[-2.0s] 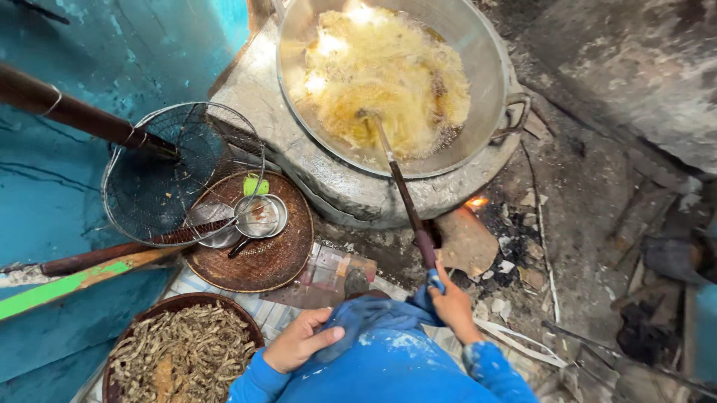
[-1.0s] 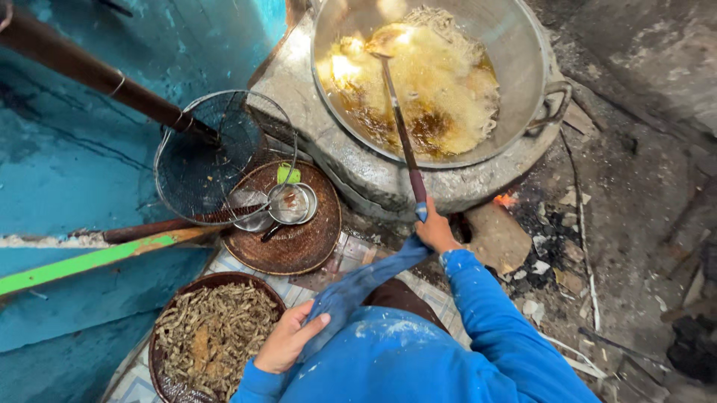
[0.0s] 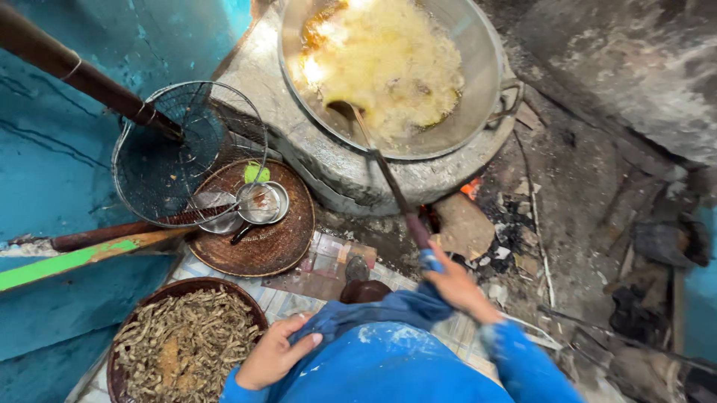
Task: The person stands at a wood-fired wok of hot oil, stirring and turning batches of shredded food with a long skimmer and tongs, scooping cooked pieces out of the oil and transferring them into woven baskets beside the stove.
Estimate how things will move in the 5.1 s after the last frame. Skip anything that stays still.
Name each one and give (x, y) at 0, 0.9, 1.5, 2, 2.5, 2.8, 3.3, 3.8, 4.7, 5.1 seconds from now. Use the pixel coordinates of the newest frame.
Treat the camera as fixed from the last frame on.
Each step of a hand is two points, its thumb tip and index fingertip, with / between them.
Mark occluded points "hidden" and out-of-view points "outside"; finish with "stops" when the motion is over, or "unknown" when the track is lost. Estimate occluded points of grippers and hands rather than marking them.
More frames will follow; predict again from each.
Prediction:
long metal spatula with dark handle: (392, 184) (425, 98) (439, 176) (463, 158) (443, 118) (418, 106) (410, 170) (452, 202) (406, 128) (386, 98)
blue cloth: (375, 311) (399, 241) (379, 301) (398, 296) (394, 255) (382, 237) (373, 289) (408, 332) (372, 271) (354, 239)
left hand: (319, 338)/(324, 327) (345, 290)/(349, 273) (286, 342)/(294, 317) (305, 322)/(314, 296) (331, 299)/(337, 278) (337, 296)/(342, 277) (307, 312)/(312, 294) (303, 337)/(316, 309) (319, 314)/(322, 291) (310, 321)/(310, 298)
right hand: (426, 275)/(432, 240) (449, 176)/(445, 148) (460, 258)/(467, 225) (486, 253)/(494, 219) (447, 200)/(462, 171) (411, 185)/(428, 148) (421, 255)/(432, 213) (519, 323)/(520, 264) (421, 211)/(427, 177) (387, 180)/(395, 141)

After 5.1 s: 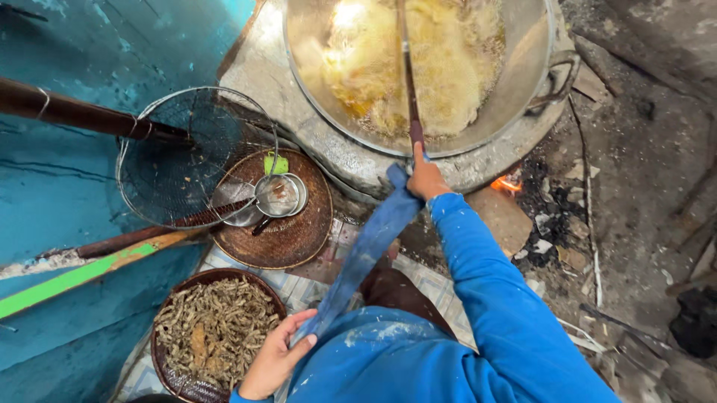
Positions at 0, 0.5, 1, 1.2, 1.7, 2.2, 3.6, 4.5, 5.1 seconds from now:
long metal spatula with dark handle: (410, 85) (397, 177) (431, 211) (435, 201) (424, 138) (454, 99) (441, 180) (405, 70) (403, 163)
blue cloth: (367, 249) (358, 313) (410, 377) (407, 352) (380, 280) (401, 252) (401, 327) (366, 251) (372, 321)
left hand: (316, 339)/(318, 313) (280, 357)/(286, 328) (282, 371)/(293, 336) (290, 358)/(301, 323) (309, 324)/(313, 293) (335, 319)/(341, 289) (319, 366)/(341, 340) (330, 367)/(339, 331) (306, 380)/(321, 341)
right hand: (410, 178)/(420, 135) (432, 284)/(429, 233) (514, 387)/(524, 308) (505, 341)/(504, 273) (446, 226)/(449, 193) (474, 196)/(481, 160) (477, 280)/(484, 239) (392, 161)/(414, 127) (445, 268)/(449, 226)

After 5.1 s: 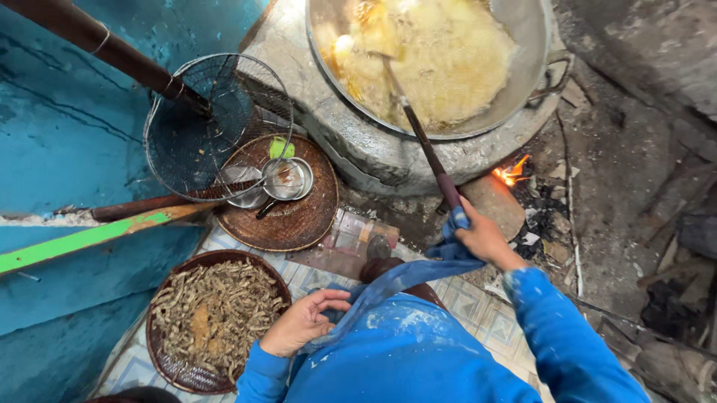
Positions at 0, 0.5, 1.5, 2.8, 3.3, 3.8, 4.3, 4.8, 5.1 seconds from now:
long metal spatula with dark handle: (420, 134) (418, 125) (425, 126) (429, 139) (453, 69) (474, 127) (496, 179) (472, 153) (441, 121)
blue cloth: (392, 280) (397, 278) (394, 266) (399, 257) (421, 227) (399, 256) (431, 308) (442, 275) (394, 257)
left hand: (335, 330)/(347, 295) (334, 323)/(346, 287) (343, 313)/(351, 279) (353, 302)/(360, 266) (365, 279)/(367, 255) (335, 285)/(342, 266) (336, 310)/(345, 286) (351, 291)/(358, 272) (344, 283)/(347, 269)
right hand: (457, 234)/(461, 195) (466, 225)/(460, 183) (453, 222)/(453, 182) (456, 228)/(460, 191) (473, 154)/(475, 121) (465, 221)/(481, 184) (535, 292)/(537, 242) (520, 248)/(520, 205) (469, 212)/(471, 179)

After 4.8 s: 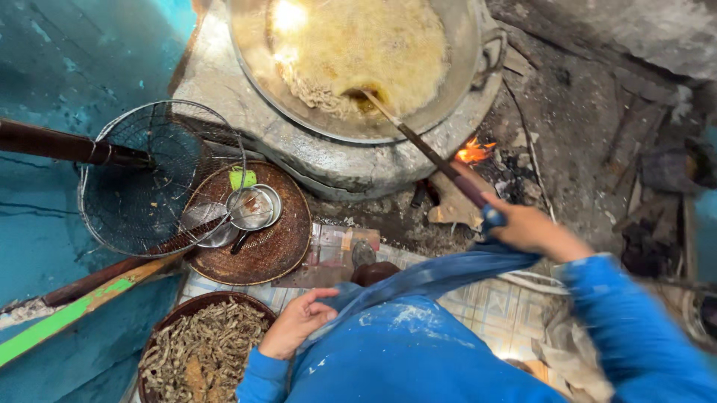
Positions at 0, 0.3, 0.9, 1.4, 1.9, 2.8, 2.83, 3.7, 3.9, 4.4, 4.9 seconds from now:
long metal spatula with dark handle: (426, 150) (389, 125) (357, 83) (364, 131) (421, 170) (393, 135) (393, 135) (363, 131) (371, 141) (382, 168) (357, 169)
blue cloth: (420, 278) (372, 267) (355, 246) (344, 301) (384, 325) (375, 302) (378, 300) (338, 305) (335, 311) (309, 345) (295, 316)
left hand: (333, 316)/(338, 293) (326, 308)/(328, 292) (322, 325)/(319, 307) (299, 364)/(306, 327) (302, 376)/(309, 353) (360, 342)/(357, 315) (362, 340)/(359, 314) (325, 349)/(315, 330) (310, 352)/(302, 334) (288, 384)/(285, 350) (303, 295)/(289, 261)
right hand: (490, 234)/(482, 192) (437, 205)/(433, 172) (379, 164)/(381, 123) (389, 219)/(390, 177) (474, 280)/(464, 231) (429, 225)/(429, 188) (427, 221)/(427, 184) (395, 222)/(393, 181) (412, 244)/(407, 201) (432, 292)/(426, 258) (291, 325)/(276, 308)

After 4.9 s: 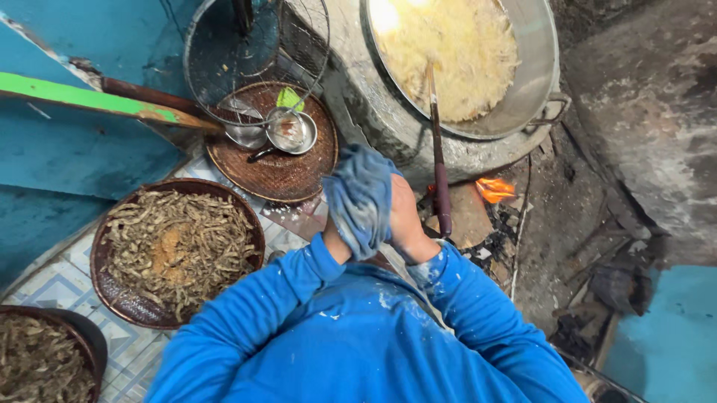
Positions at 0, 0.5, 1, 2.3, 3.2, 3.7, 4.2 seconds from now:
blue cloth: (361, 201) (395, 198) (358, 175) (327, 243) (215, 227) (113, 136) (84, 160)
left hand: (382, 185)/(371, 158) (472, 163)/(441, 110) (375, 81)/(387, 44) (273, 250)/(295, 232) (155, 186)/(137, 173) (66, 129)/(50, 119) (167, 95)/(163, 97)
right hand: (357, 205)/(354, 183) (460, 115)/(456, 76) (417, 71)/(410, 43) (354, 250)/(345, 237) (334, 265)/(325, 247) (377, 310)/(383, 290) (359, 348)/(371, 337)

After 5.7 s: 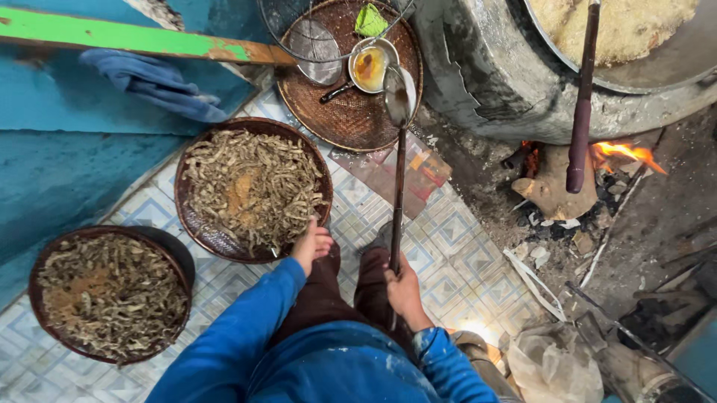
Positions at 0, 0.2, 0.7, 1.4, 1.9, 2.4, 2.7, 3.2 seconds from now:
long metal spatula with dark handle: (588, 62) (588, 62) (588, 62) (588, 62) (570, 47) (423, 61) (400, 98) (392, 179)
small wire skimmer with wooden handle: (399, 185) (385, 187) (415, 199) (647, 170) (655, 72) (643, 44) (659, 55) (671, 58)
left hand: (333, 216)/(352, 242) (379, 189)/(414, 211) (377, 248)/(377, 252) (542, 168)/(504, 155) (552, 132)/(536, 134) (380, 208)/(363, 195) (348, 238)/(332, 227) (350, 334)/(334, 326)
right hand: (383, 269)/(390, 249) (387, 263)/(403, 230) (419, 267)/(415, 260) (606, 245)/(630, 225) (627, 120)/(650, 100) (632, 104)/(632, 84) (642, 115)/(641, 96) (635, 129)/(649, 108)

